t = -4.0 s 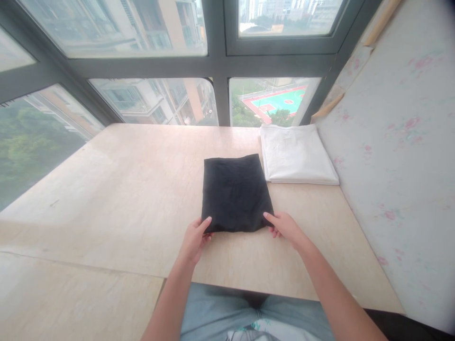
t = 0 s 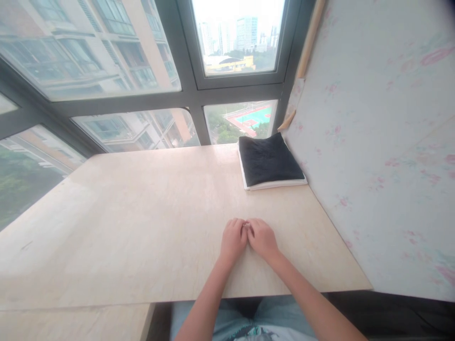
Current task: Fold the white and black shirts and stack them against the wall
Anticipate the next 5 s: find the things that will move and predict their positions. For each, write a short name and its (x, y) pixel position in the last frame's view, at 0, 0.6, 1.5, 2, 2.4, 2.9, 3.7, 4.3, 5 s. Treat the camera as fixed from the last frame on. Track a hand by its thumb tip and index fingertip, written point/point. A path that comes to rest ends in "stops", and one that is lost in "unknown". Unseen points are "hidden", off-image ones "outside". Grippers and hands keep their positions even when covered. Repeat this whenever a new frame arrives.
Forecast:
right hand: (250, 227)/(246, 226) (243, 151)/(243, 145) (272, 141)/(275, 138) (270, 144)/(272, 137) (247, 205)/(242, 207) (248, 221)/(243, 222) stops

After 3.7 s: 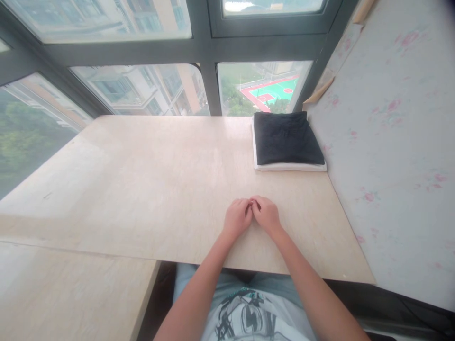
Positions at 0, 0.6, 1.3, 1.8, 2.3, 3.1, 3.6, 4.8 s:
black shirt: (287, 139) (287, 139) (287, 139) (287, 139) (282, 140) (280, 86) (224, 198) (239, 206)
left hand: (249, 208)/(253, 207) (250, 209)/(253, 207) (249, 209)/(253, 207) (232, 196)/(235, 199) (228, 194)/(231, 195) (229, 194)/(233, 194) unknown
right hand: (255, 203)/(249, 202) (255, 203)/(249, 203) (255, 203)/(249, 203) (272, 171)/(268, 174) (281, 134)/(285, 133) (300, 73)/(287, 81) (279, 107)/(278, 113) unknown

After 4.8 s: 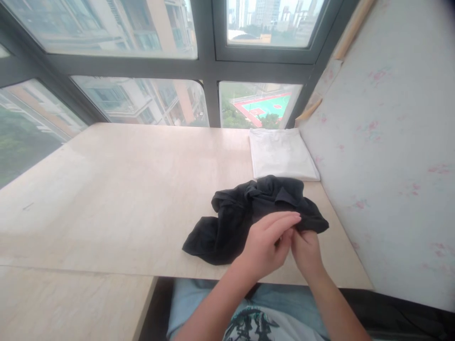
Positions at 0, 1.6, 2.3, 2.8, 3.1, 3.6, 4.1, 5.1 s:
black shirt: (245, 213) (256, 237) (232, 221) (174, 202) (147, 193) stops
cream white shirt: (282, 154) (282, 154) (282, 154) (282, 154) (282, 154) (282, 154) (282, 154) (266, 151)
left hand: (286, 229)/(300, 219) (242, 224)/(243, 226) (174, 164)/(166, 169) unknown

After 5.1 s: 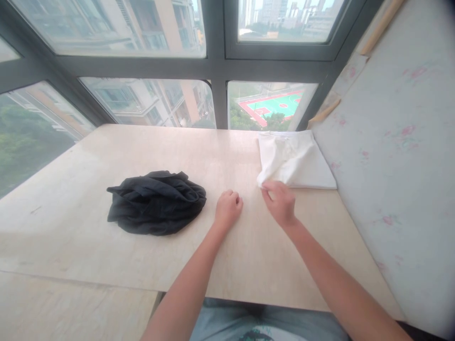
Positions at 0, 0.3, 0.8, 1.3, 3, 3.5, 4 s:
cream white shirt: (283, 159) (255, 189) (251, 211) (242, 215) hidden (161, 197) (159, 202)
left hand: (240, 200)/(239, 205) (235, 200)/(236, 203) (226, 227)/(225, 221) (196, 234)/(198, 239) unknown
right hand: (267, 187)/(263, 187) (251, 241)/(245, 241) (262, 275)/(252, 268) (272, 260)/(261, 256) (275, 240)/(269, 239) (275, 240)/(268, 239) (277, 226)/(272, 223)

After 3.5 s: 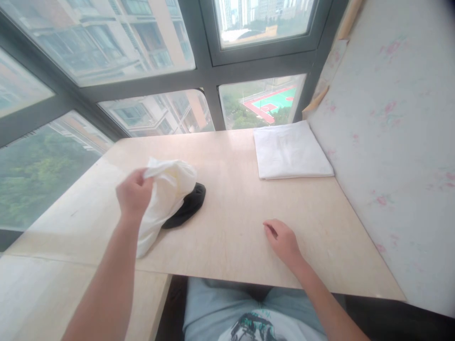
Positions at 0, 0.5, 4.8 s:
cream white shirt: (164, 194) (145, 235) (145, 235)
white shirt: (291, 152) (291, 152) (182, 186)
left hand: (148, 176)/(146, 171) (234, 203)/(234, 207) (167, 222)/(144, 213)
right hand: (269, 228)/(263, 227) (270, 215)/(267, 212) (150, 214)/(145, 212)

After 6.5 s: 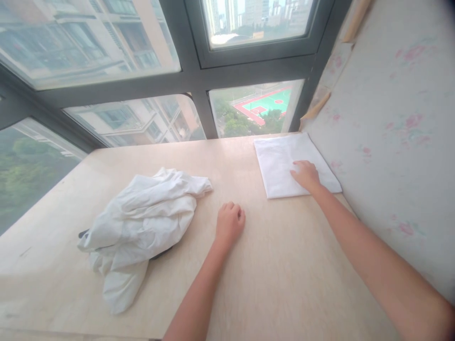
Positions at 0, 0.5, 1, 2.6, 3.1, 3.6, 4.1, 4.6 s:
white shirt with green tag: (293, 166) (293, 166) (288, 165) (231, 261) (179, 221) (116, 226) (129, 228) (129, 228)
right hand: (294, 171)/(293, 166) (299, 165)/(297, 164) (298, 174)/(295, 173) (270, 171)/(275, 163) (292, 50)/(283, 66) (142, 172)/(131, 164) (267, 203)/(266, 193) (296, 187)/(293, 178)

